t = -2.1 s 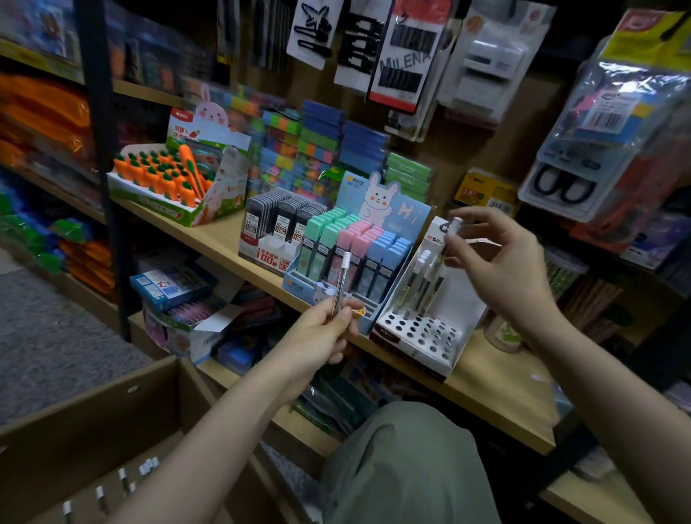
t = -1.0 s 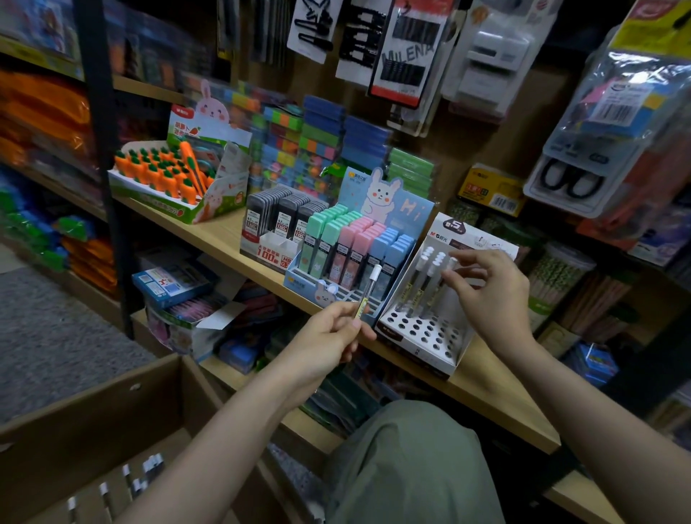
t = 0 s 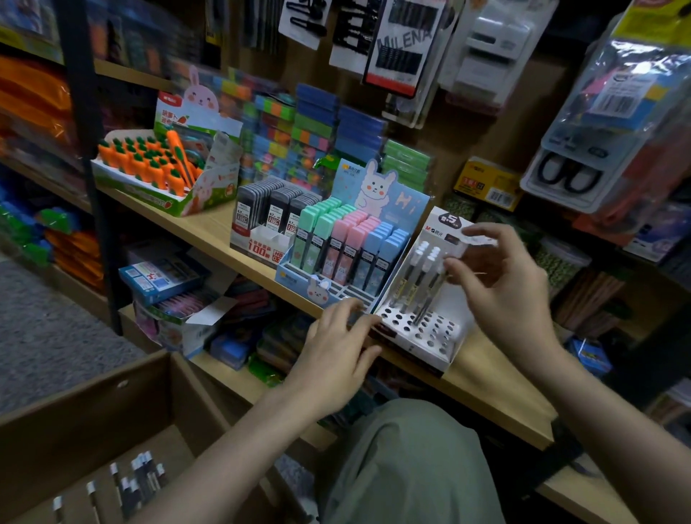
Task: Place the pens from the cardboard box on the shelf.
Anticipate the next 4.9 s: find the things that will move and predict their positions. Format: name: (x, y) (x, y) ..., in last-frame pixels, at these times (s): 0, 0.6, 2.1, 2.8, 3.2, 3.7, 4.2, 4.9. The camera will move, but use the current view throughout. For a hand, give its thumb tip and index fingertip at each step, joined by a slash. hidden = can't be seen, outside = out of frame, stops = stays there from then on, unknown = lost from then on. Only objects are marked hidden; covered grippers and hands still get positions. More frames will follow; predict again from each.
bunch of white-capped pens: (123, 486) (123, 486) (123, 486) (123, 486) (114, 485) (126, 481) (118, 487) (201, 346)
left hand: (381, 345)/(380, 311) (382, 364)/(390, 317) (92, 486)/(96, 483) (108, 513)/(62, 513) (123, 506)/(102, 502) (127, 508)/(118, 506) (128, 515)/(127, 512) (213, 323)/(225, 345)
right hand: (446, 262)/(459, 235) (450, 266)/(465, 247) (182, 449)/(181, 443) (153, 486)/(174, 468) (154, 494)/(165, 480) (150, 489)/(159, 494) (177, 487)/(180, 483) (231, 378)/(233, 372)

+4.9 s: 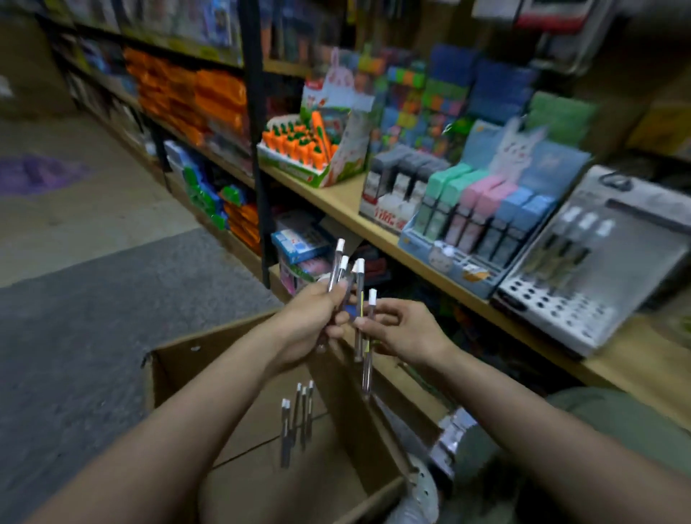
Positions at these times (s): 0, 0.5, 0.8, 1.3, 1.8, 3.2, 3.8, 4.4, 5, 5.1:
bunch of white-capped pens: (340, 290) (415, 247) (436, 242) (452, 273) (456, 281) (485, 271) (482, 259) (468, 286) (462, 282) (464, 283)
white-capped pen: (369, 340) (435, 314) (522, 278) (624, 250) (607, 259) (591, 261) hidden hidden hidden hidden
white-capped pen: hidden hidden (449, 274) (472, 295) (473, 302) (495, 300) (500, 285) (626, 248) (597, 258) (596, 262)
left hand: (344, 278)/(353, 297) (425, 249)/(430, 264) (443, 233)/(454, 248) (464, 255)/(477, 262) (467, 266)/(482, 273) (497, 271)/(506, 278) (496, 270)/(512, 271) (483, 289)/(498, 278) (476, 282)/(492, 273) (477, 284)/(494, 277)
right hand: (358, 325)/(358, 321) (418, 296)/(417, 290) (512, 258)/(534, 209) (620, 241)/(671, 207) (619, 239)/(643, 213) (615, 240)/(619, 231) (505, 261)/(510, 250) (647, 230)/(660, 223) (614, 236)/(623, 227) (614, 237)/(621, 231)

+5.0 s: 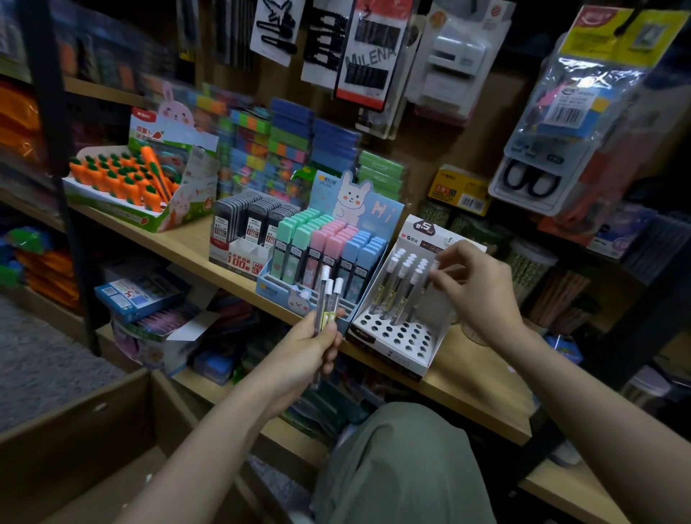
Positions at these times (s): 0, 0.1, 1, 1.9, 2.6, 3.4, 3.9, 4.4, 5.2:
bunch of white-capped pens: (324, 322) (326, 322) (322, 298) (333, 309) (356, 308) hidden hidden hidden hidden
white-capped pen: (334, 308) (336, 308) (427, 272) (421, 293) hidden hidden hidden hidden hidden
white-capped pen: hidden hidden hidden (341, 300) (365, 301) (427, 294) (420, 298) hidden hidden
white-capped pen: hidden hidden hidden hidden hidden (328, 307) (350, 309) (378, 316) (441, 299)
left hand: (336, 322)/(349, 310) (337, 323)/(351, 315) (335, 309)/(351, 301) (333, 325)/(350, 320) (358, 327)/(379, 327) (324, 320)/(343, 322) (344, 335)/(352, 322) (370, 343)/(374, 328) (373, 379)/(385, 335)
right hand: (433, 269)/(437, 262) (433, 270)/(436, 265) (430, 255)/(439, 235) (430, 269)/(434, 263) (372, 286)/(373, 260) (430, 284)/(439, 264) (419, 291)/(427, 275) (385, 296)/(387, 277) (454, 274)/(467, 274)

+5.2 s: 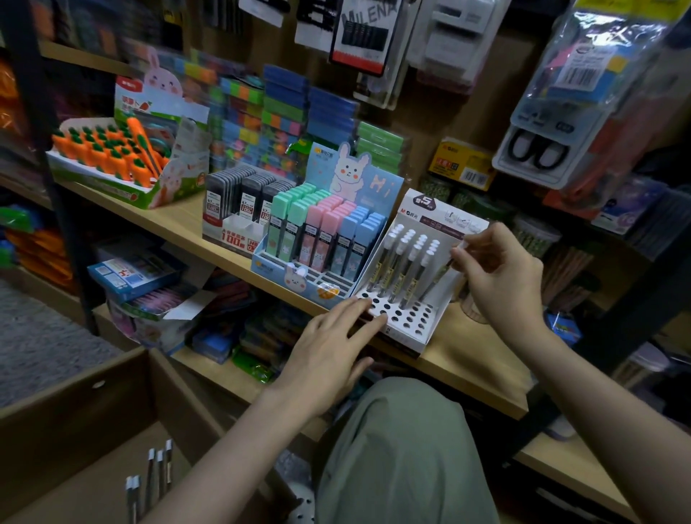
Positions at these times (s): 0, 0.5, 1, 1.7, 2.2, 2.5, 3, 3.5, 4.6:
bunch of white-capped pens: (150, 478) (150, 478) (150, 478) (150, 478) (130, 470) (119, 489) (89, 413) (292, 287) (333, 311)
white-capped pen: hidden hidden hidden hidden hidden hidden hidden (361, 281) (440, 270)
left hand: (371, 355)/(383, 312) (368, 360)/(386, 308) (319, 355)/(325, 344) outside (136, 498)/(130, 485) (127, 499)/(137, 493) (117, 394)/(149, 390) (303, 270)/(315, 276) (348, 297)/(356, 299)
right hand: (455, 249)/(468, 249) (442, 251)/(453, 246) (338, 306)/(338, 299) (152, 495)/(174, 467) (147, 494)/(153, 481) (139, 505)/(138, 493) (125, 412)/(125, 408) (352, 281)/(373, 223) (439, 263)/(454, 238)

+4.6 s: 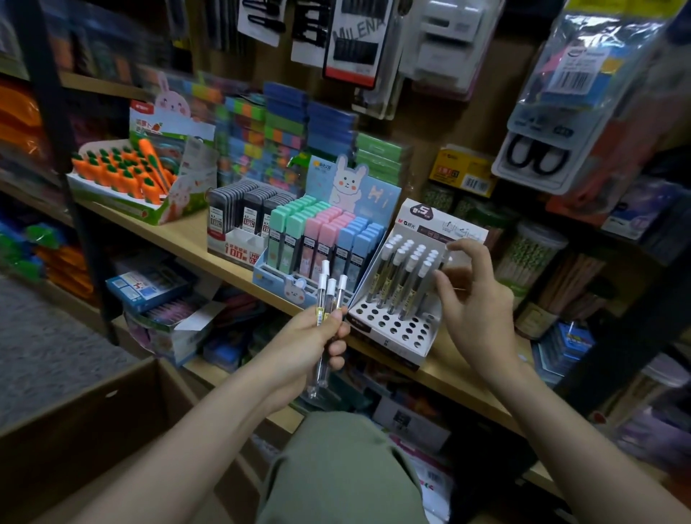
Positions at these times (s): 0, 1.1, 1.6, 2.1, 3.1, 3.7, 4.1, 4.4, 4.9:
bunch of white-capped pens: (325, 324) (341, 323) (338, 320) (338, 336) (341, 317) (348, 319) (333, 323) (360, 310) (384, 287)
white-capped pen: hidden (365, 312) (442, 280) (434, 288) (426, 292) hidden hidden hidden hidden
white-capped pen: hidden hidden (356, 293) (358, 299) (357, 299) (410, 285) (458, 278) (450, 282) (448, 277)
left hand: (342, 309)/(351, 311) (369, 313)/(382, 322) (353, 318)/(370, 314) (357, 328)/(373, 322) (354, 329)/(370, 320) (370, 315)/(390, 307) (347, 305)/(362, 293) (369, 296)/(384, 281) (392, 275)/(402, 254)
right hand: (435, 274)/(448, 248) (366, 279)/(373, 262) (453, 257)/(464, 251) (449, 260)/(460, 260) (433, 270)/(441, 263) (424, 262)/(424, 235) (472, 257)/(471, 236) (458, 264)/(462, 240) (450, 255)/(460, 248)

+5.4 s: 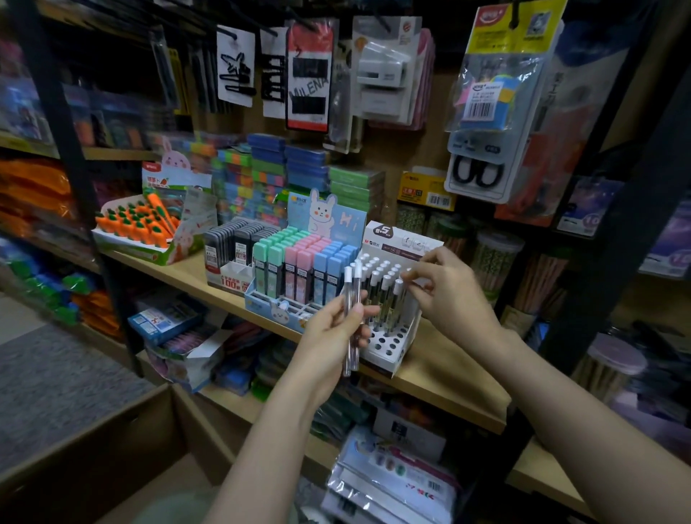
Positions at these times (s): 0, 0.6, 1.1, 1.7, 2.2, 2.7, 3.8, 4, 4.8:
bunch of white-capped pens: (352, 319) (376, 322) hidden hidden hidden hidden hidden hidden hidden
white-capped pen: hidden (386, 304) (410, 293) (408, 296) (410, 300) hidden hidden hidden hidden
white-capped pen: hidden hidden (343, 298) (348, 310) (344, 304) (364, 290) (406, 298) (407, 301) (412, 301)
left hand: (363, 306)/(370, 294) (386, 306)/(406, 309) (350, 303)/(363, 295) (354, 315)/(363, 309) (354, 311)/(362, 299) (372, 314)/(369, 293) (357, 356)/(367, 333) (356, 357)/(367, 331) (355, 312)/(355, 287)
right hand: (407, 280)/(404, 273) (389, 279)/(387, 265) (413, 270)/(420, 263) (414, 267)/(419, 262) (418, 272)/(421, 267) (381, 255)/(379, 238) (413, 276)/(419, 272) (413, 278)/(418, 278) (415, 271)/(417, 254)

